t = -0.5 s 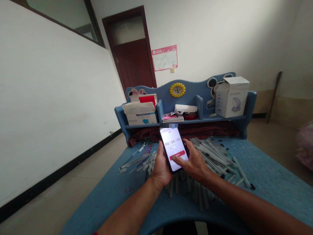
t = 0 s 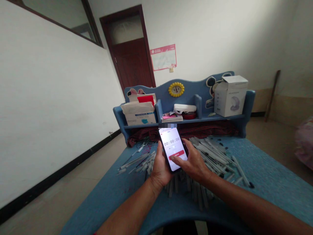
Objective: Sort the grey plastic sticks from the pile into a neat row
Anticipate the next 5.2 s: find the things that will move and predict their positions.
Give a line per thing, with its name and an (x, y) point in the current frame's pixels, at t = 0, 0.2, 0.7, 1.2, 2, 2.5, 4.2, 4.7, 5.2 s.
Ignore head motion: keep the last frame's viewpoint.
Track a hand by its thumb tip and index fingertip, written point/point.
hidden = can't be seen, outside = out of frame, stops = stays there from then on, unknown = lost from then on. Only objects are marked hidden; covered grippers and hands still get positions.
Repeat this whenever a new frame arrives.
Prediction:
left hand: (162, 142)/(178, 140) (162, 142)/(177, 140) (162, 142)/(177, 140) (162, 142)/(177, 140) (162, 141)/(177, 139) (164, 142)/(179, 140) (175, 141)/(190, 142) (184, 155)/(191, 146) (222, 230)/(228, 199)

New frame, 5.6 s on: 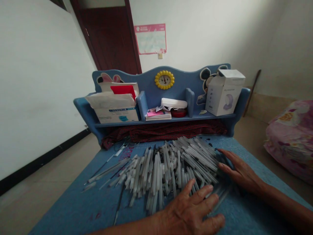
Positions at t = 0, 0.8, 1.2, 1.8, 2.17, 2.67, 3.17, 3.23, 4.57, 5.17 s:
pile of grey plastic sticks: (164, 168) (160, 167) (164, 169) (162, 170) (159, 170) (150, 171) (144, 171) (144, 171) (146, 172) (148, 167)
left hand: (214, 230)/(222, 219) (191, 202)/(193, 198) (223, 221)/(233, 213) (228, 215)/(232, 210) (214, 209)/(214, 202) (198, 208)/(196, 202) (184, 209)/(186, 207) (172, 205)/(177, 199) outside/(203, 225) (179, 193)/(183, 189)
right hand: (220, 164)/(217, 151) (193, 166)/(191, 152) (201, 141)/(202, 134) (192, 143)/(192, 140) (186, 143)/(186, 141) (179, 143)/(181, 141) (175, 143)/(177, 141) (176, 144)/(177, 141) (180, 137)/(182, 134) (187, 139)/(186, 137)

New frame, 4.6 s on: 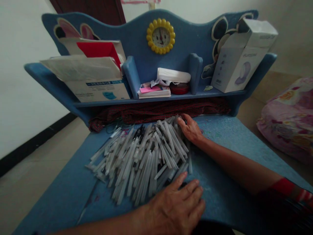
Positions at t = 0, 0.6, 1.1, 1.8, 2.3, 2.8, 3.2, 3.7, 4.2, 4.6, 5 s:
pile of grey plastic sticks: (142, 157) (144, 150) (137, 148) (139, 151) (140, 150) (138, 148) stops
black pen cap: hidden hidden hidden hidden hidden (199, 123) (199, 123) (199, 123) (199, 123) (205, 116) (213, 118)
left hand: (199, 220)/(205, 206) (179, 177)/(183, 172) (171, 169)/(176, 165) (184, 184)/(189, 175) (178, 177)/(185, 170) (180, 149)/(183, 145) (181, 150)/(184, 146) (183, 151)/(186, 147) (180, 149)/(181, 136) (180, 143)/(177, 137) (180, 140)/(178, 139)
right hand: (179, 119)/(180, 115) (187, 120)/(185, 118) (177, 122)/(179, 117) (182, 128)/(182, 123) (187, 132)/(188, 133) (183, 140)/(187, 143) (186, 139)/(191, 146) (186, 137)/(190, 142) (178, 136)/(182, 142) (201, 116)/(200, 116) (209, 120)/(209, 120)

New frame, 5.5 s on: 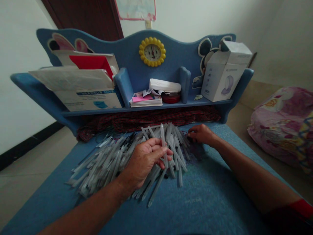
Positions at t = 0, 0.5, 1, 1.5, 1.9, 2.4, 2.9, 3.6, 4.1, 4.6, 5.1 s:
grey plastic pen barrel: (164, 146) (162, 143) (159, 140) (146, 133) (133, 125) (121, 122) (127, 125) (154, 140) (157, 141) (158, 143) (154, 140)
thin dark pen refill: hidden hidden hidden hidden (160, 141) (155, 140) (155, 144) (161, 150) hidden hidden hidden
left hand: (168, 148)/(167, 147) (166, 146)/(165, 145) (163, 144)/(162, 143) (150, 133)/(150, 132) (138, 126)/(138, 126) (126, 123)/(124, 124) (131, 125)/(128, 126) (158, 141)/(157, 142) (159, 142)/(159, 143) (159, 142)/(159, 144) (154, 137)/(158, 139)
right hand: (190, 134)/(189, 135) (195, 131)/(195, 131) (195, 130)/(195, 132) (170, 156)/(173, 152) (171, 150)/(175, 154) (170, 156)/(173, 161) (169, 157)/(173, 161) (165, 159)/(171, 158) (176, 140)/(181, 144) (197, 136)/(196, 136) (172, 149)/(170, 147)

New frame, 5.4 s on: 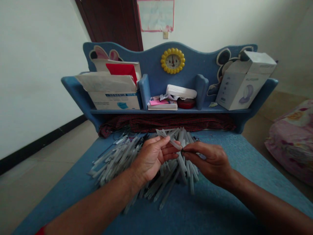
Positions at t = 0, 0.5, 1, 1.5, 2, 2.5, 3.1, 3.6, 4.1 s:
grey plastic pen barrel: (170, 140) (170, 141) (168, 139) (168, 139) (168, 139) (165, 138) (165, 137) (160, 134) (157, 131)
left hand: (171, 139)/(173, 141) (172, 139)/(174, 142) (173, 140)/(173, 140) (174, 141)/(173, 140) (174, 141)/(173, 140) (172, 140)/(171, 139) (172, 140)/(170, 138) (167, 136)/(165, 135) (165, 133)/(163, 133)
right hand: (186, 155)/(183, 153) (186, 155)/(183, 154) (187, 154)/(185, 154) (186, 155)/(186, 159) (183, 153)/(184, 158) (181, 151)/(183, 160) (177, 151)/(178, 155) (173, 147)/(176, 152) (171, 141)/(172, 150)

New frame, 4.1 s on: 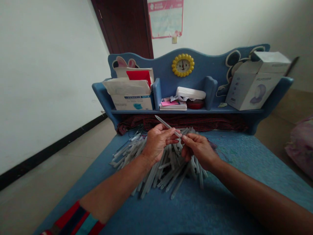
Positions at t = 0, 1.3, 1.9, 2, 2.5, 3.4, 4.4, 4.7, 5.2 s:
grey plastic pen barrel: (169, 127) (170, 128) (170, 128) (170, 128) (171, 128) (171, 127) (157, 118) (159, 121) (154, 118)
left hand: (176, 129)/(174, 129) (177, 131)/(174, 131) (177, 131)/(174, 131) (177, 131)/(174, 131) (177, 132)/(174, 130) (177, 131)/(174, 130) (164, 120)/(162, 121) (164, 124)/(164, 124) (159, 122)/(159, 121)
right hand: (182, 136)/(182, 145) (181, 140)/(183, 146) (181, 139)/(182, 147) (181, 140)/(182, 147) (182, 140)/(182, 146) (182, 140)/(181, 147) (176, 148)/(179, 153) (177, 150)/(179, 154) (174, 162)/(175, 166)

